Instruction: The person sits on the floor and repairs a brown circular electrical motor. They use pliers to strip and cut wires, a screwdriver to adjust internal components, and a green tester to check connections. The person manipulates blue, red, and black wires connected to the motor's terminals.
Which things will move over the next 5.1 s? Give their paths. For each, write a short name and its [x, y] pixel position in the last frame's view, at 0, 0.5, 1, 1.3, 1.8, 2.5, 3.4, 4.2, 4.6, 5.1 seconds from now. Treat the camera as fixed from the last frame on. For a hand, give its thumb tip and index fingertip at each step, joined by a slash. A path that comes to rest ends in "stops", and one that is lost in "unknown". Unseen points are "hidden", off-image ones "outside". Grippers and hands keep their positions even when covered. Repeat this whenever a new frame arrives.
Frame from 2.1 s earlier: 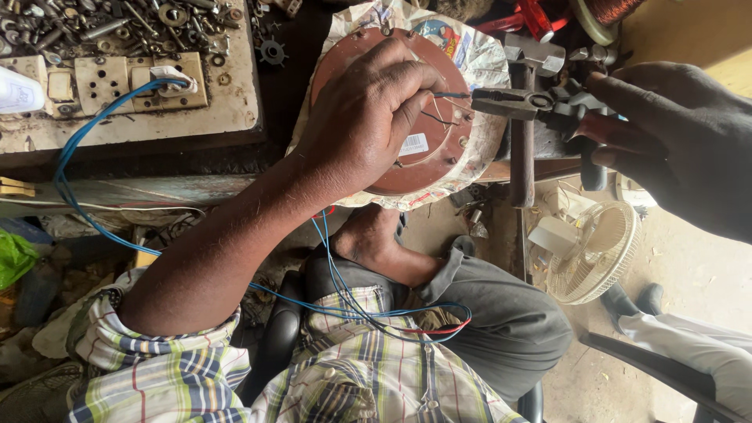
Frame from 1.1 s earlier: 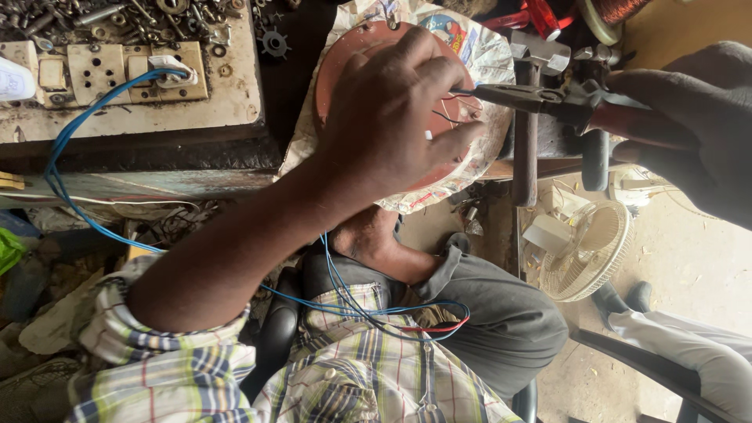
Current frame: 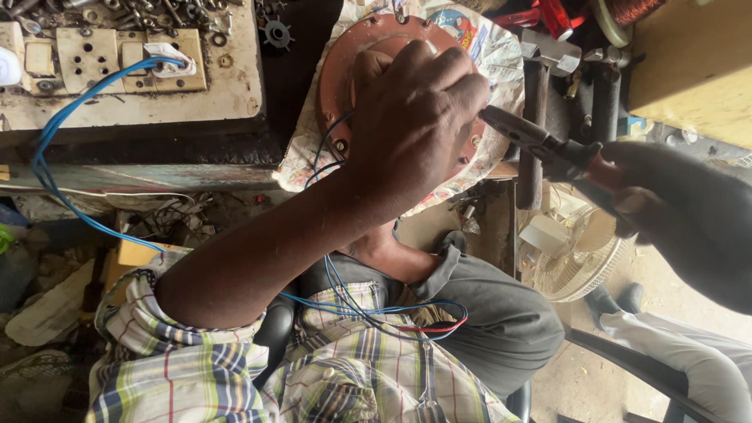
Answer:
red-handled pliers: [571, 157] [513, 208] [463, 235] [445, 244] [477, 270] [513, 262] [580, 147] [570, 12] stops
brown circular motor with capacitor: [397, 100] [400, 100] [417, 99] [421, 108] [416, 106] [408, 122] [418, 125] stops
blue test lead wires: [317, 305] [320, 307] [336, 305] [339, 308] [323, 329] [336, 361] [329, 324] [338, 283] [309, 292] [312, 271]
left hand: [467, 112]/[473, 105] [456, 124]/[466, 113] [465, 118]/[467, 122] [473, 126]/[473, 120] [479, 127]/[465, 123] [464, 146]/[456, 128] [286, 166]/[272, 136] [355, 186]/[335, 118] [323, 198]/[297, 135] [337, 180]/[311, 121]
right hand: [620, 195]/[608, 157] [591, 220]/[512, 225] [518, 244]/[466, 255] [485, 249]/[451, 277] [460, 316]/[426, 308] [516, 325]/[510, 291] [598, 187]/[639, 155] [561, 60]/outside [492, 119]/[482, 94] [501, 171]/[492, 123]

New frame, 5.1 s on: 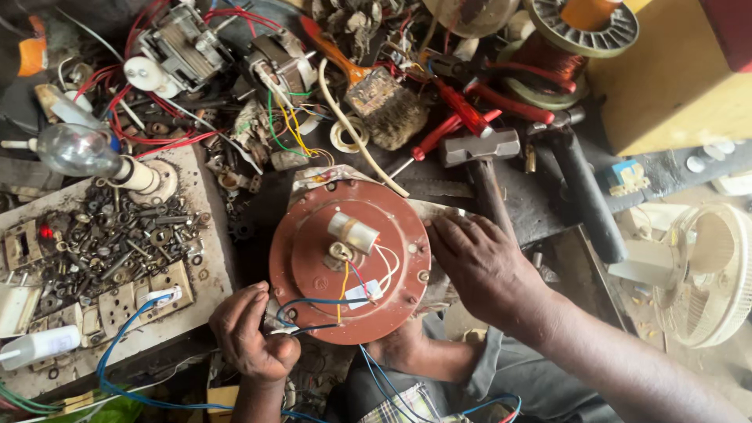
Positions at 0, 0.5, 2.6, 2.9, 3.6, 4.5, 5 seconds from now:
green-handled tester screwdriver: hidden hidden hidden hidden [479, 31] outside outside
blue test lead wires: [300, 416] [299, 399] [318, 413] [314, 415] outside [341, 397] [341, 397]
left hand: [286, 341]/[262, 292] [285, 332]/[262, 283] [294, 351]/[268, 305] [291, 352]/[266, 305] [312, 359]/[278, 313] outside outside
right hand: [455, 264]/[429, 226] [460, 289]/[430, 243] unknown

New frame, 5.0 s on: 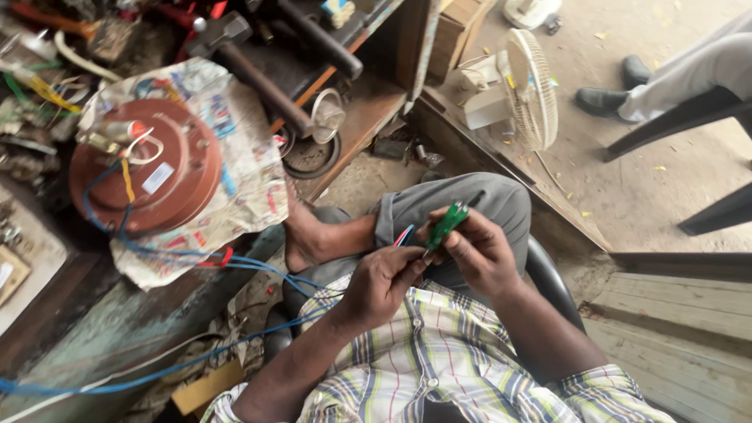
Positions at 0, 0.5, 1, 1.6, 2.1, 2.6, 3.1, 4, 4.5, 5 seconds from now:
green-handled tester screwdriver: [442, 230] [445, 230] [433, 229] [422, 241] [423, 232] [601, 116] [461, 192] [424, 224] [421, 246] [405, 241]
left hand: [423, 262]/[429, 255] [430, 267]/[436, 263] [416, 258]/[429, 254] [406, 254]/[404, 237] [409, 260]/[403, 251] [395, 253]/[397, 251] [400, 235]/[402, 232] [382, 234]/[392, 233] [378, 240]/[386, 238] [395, 254]/[387, 237]
right hand: [452, 237]/[437, 216] [461, 232]/[439, 216] [446, 234]/[428, 217] [429, 253]/[417, 232] [438, 229]/[419, 218] [634, 101]/[605, 87] [476, 187]/[463, 167] [427, 245]/[432, 220] [443, 254]/[437, 232] [428, 248]/[428, 227]

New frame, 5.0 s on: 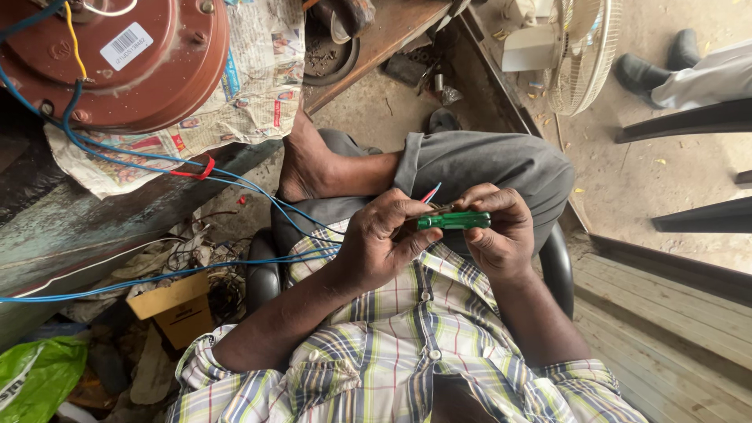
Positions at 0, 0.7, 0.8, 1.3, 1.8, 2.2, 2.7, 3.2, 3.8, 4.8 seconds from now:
green-handled tester screwdriver: [451, 221] [439, 215] [437, 215] [429, 220] [431, 224] [427, 218] [431, 222] [430, 224] [431, 222] [465, 197]
left hand: [439, 236]/[433, 213] [431, 233]/[422, 217] [430, 234]/[421, 218] [417, 226]/[402, 232] [410, 218]/[401, 235] [401, 211]/[393, 236] [407, 212]/[393, 239] [406, 213]/[393, 241] [407, 214]/[396, 241] [413, 222]/[419, 205]
right hand: [474, 234]/[479, 210] [469, 218]/[462, 204] [468, 217]/[461, 205] [458, 225]/[450, 224] [461, 228]/[447, 234] [447, 243]/[455, 208] [444, 237]/[451, 214] [441, 236]/[450, 217] [445, 233]/[450, 216] [501, 201]/[498, 185]

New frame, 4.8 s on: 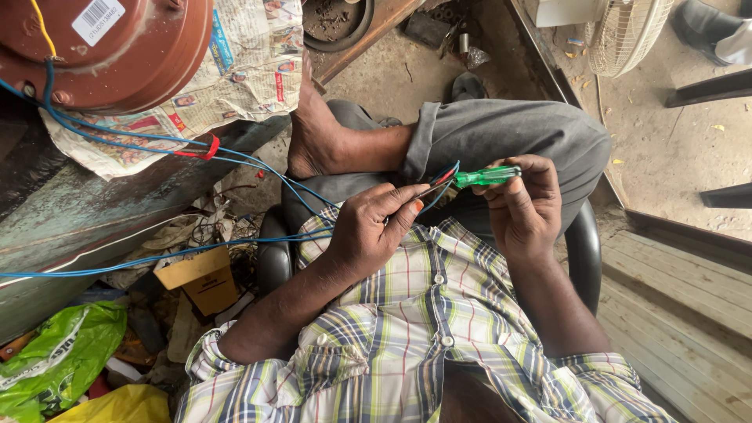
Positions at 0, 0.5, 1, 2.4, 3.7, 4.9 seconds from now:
green-handled tester screwdriver: [476, 177] [477, 182] [466, 200] [453, 211] [444, 212] [448, 205]
left hand: [419, 205]/[426, 186] [416, 208]/[422, 188] [429, 222]/[430, 200] [430, 227]/[419, 227] [422, 227]/[411, 228] [421, 218]/[418, 208]
right hand: [516, 182]/[513, 164] [519, 186]/[522, 166] [502, 203]/[508, 182] [488, 215]/[496, 199] [481, 211]/[475, 200] [470, 206]/[464, 190]

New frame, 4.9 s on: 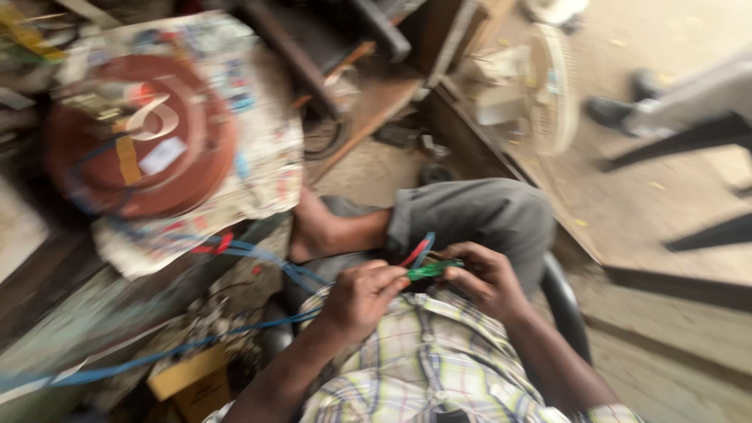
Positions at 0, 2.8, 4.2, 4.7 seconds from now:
green-handled tester screwdriver: [429, 270] hidden [388, 106] [366, 88]
brown circular motor with capacitor: [139, 135] [139, 135] [152, 120] [145, 113]
blue test lead wires: [259, 328] [249, 331] [245, 313] [245, 313]
left hand: [406, 281]/[404, 273] [318, 279]/[319, 274] [115, 113]/[95, 98] [105, 124]/[97, 101]
right hand: [449, 270]/[442, 257] outside [404, 104]/[381, 98] [379, 109]/[345, 96]

